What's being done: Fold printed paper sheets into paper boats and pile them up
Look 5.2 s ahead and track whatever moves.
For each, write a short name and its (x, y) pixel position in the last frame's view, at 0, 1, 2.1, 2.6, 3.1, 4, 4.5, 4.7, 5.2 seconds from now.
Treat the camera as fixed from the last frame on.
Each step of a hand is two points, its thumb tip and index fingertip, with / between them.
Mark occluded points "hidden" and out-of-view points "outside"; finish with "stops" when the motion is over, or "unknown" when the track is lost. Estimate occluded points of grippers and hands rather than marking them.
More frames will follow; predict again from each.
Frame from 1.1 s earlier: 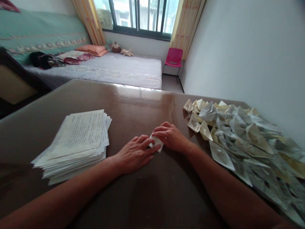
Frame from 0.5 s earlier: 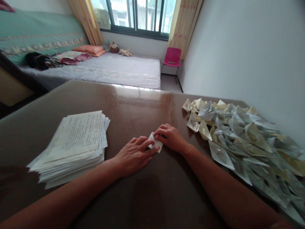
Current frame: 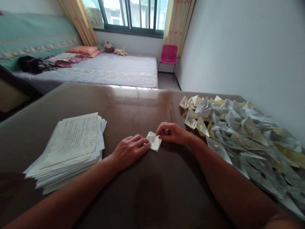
folded paper boat: (154, 141) (152, 140) (152, 142) (152, 140) (149, 147) (151, 137) (151, 133) stops
left hand: (146, 149)/(150, 145) (145, 141)/(143, 142) (146, 142)/(153, 138) (142, 146)/(149, 139) (147, 141)/(149, 134) (146, 142)/(148, 143) (145, 135)/(147, 131) (145, 136)/(147, 130) (145, 140)/(148, 138)
right hand: (159, 139)/(158, 137) (155, 137)/(155, 138) (153, 134)/(155, 134) (158, 135)/(161, 133) (152, 141)/(152, 139) (154, 140)/(152, 137) (157, 132)/(156, 132) (156, 131)/(158, 131) (155, 132)/(155, 132)

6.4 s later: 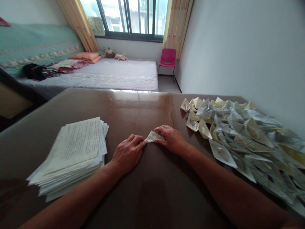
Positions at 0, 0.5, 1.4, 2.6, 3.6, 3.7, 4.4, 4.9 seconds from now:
folded paper boat: (152, 137) (151, 134) (146, 140) (146, 142) (149, 141) (148, 142) (150, 145) (151, 145)
left hand: (142, 147)/(148, 142) (143, 140)/(142, 132) (144, 141)/(145, 135) (146, 142)/(148, 137) (147, 145)/(146, 139) (145, 144)/(144, 140) (145, 151)/(148, 149) (145, 157)/(152, 148)
right hand: (156, 140)/(155, 131) (155, 134)/(155, 138) (150, 139)/(148, 133) (150, 141)/(147, 136) (153, 144)/(149, 136) (154, 144)/(151, 137) (156, 150)/(153, 149) (154, 148)/(150, 143)

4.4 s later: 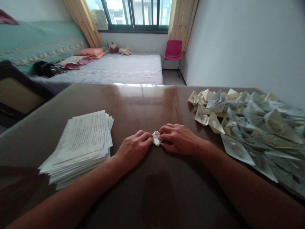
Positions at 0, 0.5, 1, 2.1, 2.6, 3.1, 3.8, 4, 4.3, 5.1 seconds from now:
folded paper boat: (156, 138) (157, 138) (157, 138) (156, 139) (154, 138) (154, 136) (154, 129) (153, 129) (153, 129) (156, 134)
left hand: (151, 144)/(154, 143) (151, 150)/(158, 141) (152, 149)/(160, 146) (152, 138)/(154, 138) (151, 137)/(152, 136) (148, 133)/(148, 134) (150, 139)/(154, 132) (149, 135)/(149, 135) (148, 135)/(146, 136) (150, 140)/(150, 140)
right hand: (162, 144)/(159, 142) (160, 141)/(156, 136) (158, 139)/(155, 129) (157, 136)/(158, 136) (155, 139)/(153, 134) (160, 129)/(160, 131) (163, 124)/(164, 125) (164, 124)/(165, 125) (165, 126)/(165, 123) (159, 142)/(158, 132)

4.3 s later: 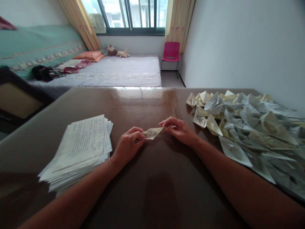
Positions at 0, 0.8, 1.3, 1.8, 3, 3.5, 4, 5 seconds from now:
folded paper boat: (152, 134) (155, 138) (153, 138) (153, 138) (156, 140) (158, 139) (161, 139) (158, 137)
left hand: (147, 139)/(146, 140) (149, 144)/(149, 144) (151, 142)/(148, 145) (150, 141)/(144, 142) (151, 139)/(151, 142) (148, 144)/(148, 138) (148, 145)/(153, 139) (151, 143)/(154, 142)
right hand: (164, 130)/(163, 127) (158, 146)/(157, 136) (157, 143)/(156, 141) (160, 139)/(161, 139) (157, 140)/(156, 141) (167, 142)/(166, 130) (169, 133)/(166, 134) (160, 141)/(159, 142)

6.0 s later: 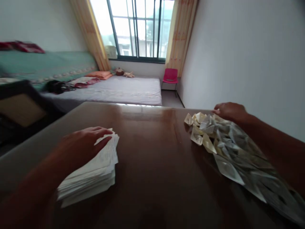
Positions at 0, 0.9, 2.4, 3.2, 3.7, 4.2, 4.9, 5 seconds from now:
printed paper sheet: (93, 162) (93, 162) (67, 175) (74, 173) (72, 175) (78, 171) (75, 153) (77, 153)
left hand: (109, 138)/(112, 135) (102, 157)/(103, 154) (98, 157)/(102, 153) (98, 159)/(97, 151) (99, 160)/(98, 153) (99, 161)/(97, 152) (87, 135)/(87, 129) (86, 136)/(88, 130)
right hand: (212, 108)/(216, 112) (149, 163)/(146, 165) (106, 163)/(107, 163) (104, 146)/(106, 147) (102, 152)/(101, 151) (107, 137)/(106, 133) (112, 135)/(114, 137) (113, 134)/(115, 136)

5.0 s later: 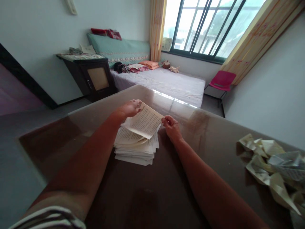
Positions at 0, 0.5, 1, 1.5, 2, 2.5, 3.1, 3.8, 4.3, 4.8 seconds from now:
printed paper sheet: (144, 121) (148, 134) (151, 140) (155, 150) (156, 151) (157, 152) (165, 149) (186, 152) (207, 153) (201, 149)
printed paper sheet: hidden hidden hidden hidden hidden (147, 137) (135, 138) (138, 128) stops
left hand: (142, 110)/(143, 106) (140, 119)/(141, 121) (148, 129)/(147, 130) (149, 129)/(148, 128) (149, 130)/(148, 129) (148, 130)/(147, 129) (134, 119)/(136, 115) (160, 158)/(183, 142) (195, 162)/(197, 165) (191, 148)/(194, 137)
right hand: (163, 118)/(161, 121) (164, 119)/(163, 121) (161, 121)/(161, 121) (153, 126)/(153, 121) (157, 125)/(154, 122) (155, 127)/(155, 127) (169, 119)/(172, 120) (176, 126)/(176, 127) (228, 192)/(217, 154) (213, 157)/(215, 146)

